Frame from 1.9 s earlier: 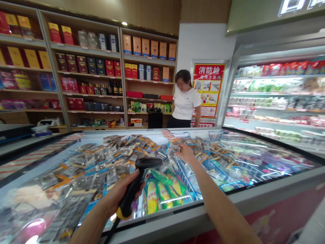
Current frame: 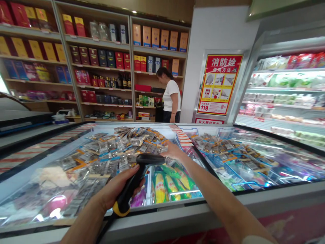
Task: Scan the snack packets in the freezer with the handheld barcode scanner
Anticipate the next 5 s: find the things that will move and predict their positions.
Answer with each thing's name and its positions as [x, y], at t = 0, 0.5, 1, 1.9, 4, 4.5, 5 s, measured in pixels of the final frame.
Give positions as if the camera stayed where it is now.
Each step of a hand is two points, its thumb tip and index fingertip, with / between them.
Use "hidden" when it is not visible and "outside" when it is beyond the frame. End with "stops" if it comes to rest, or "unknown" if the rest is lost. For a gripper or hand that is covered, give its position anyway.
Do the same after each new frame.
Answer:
black and yellow barcode scanner: [137, 178] [139, 174] [144, 172] [150, 168] [146, 158] [130, 157] [129, 156]
clear snack packet with tan edge: [167, 150] [173, 145] [175, 144] [177, 142] hidden [201, 140] hidden
left hand: [142, 166]/[142, 177] [142, 163]/[146, 172] [147, 161]/[149, 172] [153, 157]/[156, 166] [150, 149]/[153, 157] [133, 147]/[136, 155] [133, 148]/[137, 157]
right hand: [160, 156]/[163, 147] [176, 145]/[177, 142] [178, 144]/[180, 143] [180, 142]/[182, 140] unknown

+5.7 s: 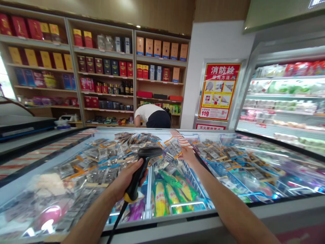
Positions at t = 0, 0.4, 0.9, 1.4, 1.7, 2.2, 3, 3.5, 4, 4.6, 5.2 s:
black and yellow barcode scanner: [140, 169] [140, 170] [140, 170] [141, 169] [135, 166] [128, 170] [132, 172] [138, 170] [146, 162] [142, 161] [128, 158]
clear snack packet with orange edge: [173, 147] [170, 151] [179, 144] [179, 143] [205, 146] hidden hidden hidden hidden hidden hidden
clear snack packet with orange edge: hidden hidden hidden hidden hidden [170, 154] [171, 149] [178, 147] [182, 147] [186, 147] [189, 147]
left hand: [144, 159]/[146, 171] [143, 160]/[146, 169] [143, 160]/[146, 171] [142, 160]/[146, 169] [138, 158]/[140, 164] [134, 160]/[136, 169] [135, 161]/[137, 172] [141, 159]/[143, 169] [150, 155]/[150, 165] [147, 155]/[147, 164] [132, 150]/[134, 163]
right hand: [181, 149]/[178, 148] [172, 156]/[172, 153] [184, 144]/[185, 142] [184, 144]/[185, 141] [207, 146]/[211, 143] [173, 151]/[174, 149] [172, 147]/[171, 145] [181, 145]/[179, 139] [185, 145]/[184, 143] [188, 143]/[187, 142] [179, 145]/[180, 142]

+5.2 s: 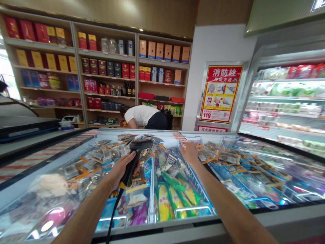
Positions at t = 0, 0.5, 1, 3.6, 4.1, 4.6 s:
black and yellow barcode scanner: [134, 160] [133, 161] [138, 165] [146, 166] [147, 164] [129, 165]
clear snack packet with orange edge: hidden [161, 152] [171, 154] hidden [170, 152] [204, 154]
left hand: [137, 152]/[139, 165] [138, 153]/[139, 165] [142, 156]/[143, 168] [150, 157]/[151, 168] [150, 157]/[151, 168] [132, 155]/[135, 165]
right hand: [182, 147]/[183, 144] [165, 157]/[162, 155] [172, 154]/[176, 152] unknown

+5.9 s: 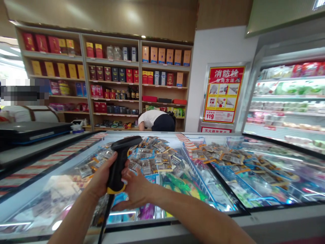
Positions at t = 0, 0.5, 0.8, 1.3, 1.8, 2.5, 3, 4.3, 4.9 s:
black and yellow barcode scanner: [119, 161] [139, 159] [151, 159] [152, 163] [148, 164] [148, 164] [149, 165] [148, 162] [145, 162]
clear snack packet with blue edge: [143, 167] [156, 164] [159, 164] stops
clear snack packet with barcode label: hidden hidden [171, 154] [183, 151] [189, 148] [201, 155] hidden hidden hidden
clear snack packet with barcode label: hidden hidden hidden hidden hidden [178, 161] [183, 153] [217, 151] hidden
left hand: [119, 154]/[128, 159] [140, 149]/[145, 156] [152, 151]/[156, 160] [155, 155]/[157, 167] [152, 156]/[155, 165] [151, 156]/[153, 167] [152, 157]/[155, 166] [151, 154]/[152, 161] [148, 153]/[151, 163]
right hand: [115, 211]/[111, 189] [161, 163]/[160, 159] [171, 157]/[175, 159] [190, 149]/[188, 149] [199, 147]/[197, 147] [176, 160]/[183, 163] [187, 154]/[188, 151] [218, 148]/[218, 145] [167, 151]/[170, 146]

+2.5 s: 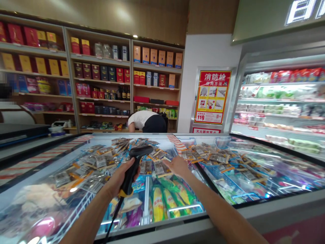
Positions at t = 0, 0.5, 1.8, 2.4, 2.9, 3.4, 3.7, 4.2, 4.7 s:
clear snack packet with barcode label: [167, 163] [172, 154] [204, 151] hidden hidden hidden hidden hidden hidden
clear snack packet with orange edge: hidden hidden hidden [155, 153] [168, 148] [172, 144] [201, 146] [197, 149] hidden
right hand: [165, 161]/[172, 164] [176, 155]/[177, 151] [206, 148]/[206, 145] [156, 153]/[159, 147] [175, 151]/[174, 144] [180, 149]/[179, 143] [207, 145]/[208, 140] [197, 145]/[197, 144] [159, 156]/[163, 155]

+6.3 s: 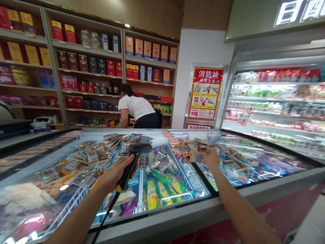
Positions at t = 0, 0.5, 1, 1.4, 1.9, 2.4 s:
black and yellow barcode scanner: [131, 165] [114, 167] [124, 166] [130, 163] [119, 161] [111, 162]
clear snack packet with blue edge: hidden [140, 160] [158, 152] [161, 150] [184, 148] hidden
left hand: [135, 156]/[137, 166] [119, 156]/[122, 168] [128, 156]/[129, 166] [134, 156]/[135, 165] [123, 152]/[125, 163] [115, 152]/[118, 161]
right hand: [206, 153]/[206, 150] [141, 158]/[151, 160] [160, 150]/[160, 147] [164, 147]/[164, 144] [184, 148]/[184, 145] [141, 147]/[145, 143]

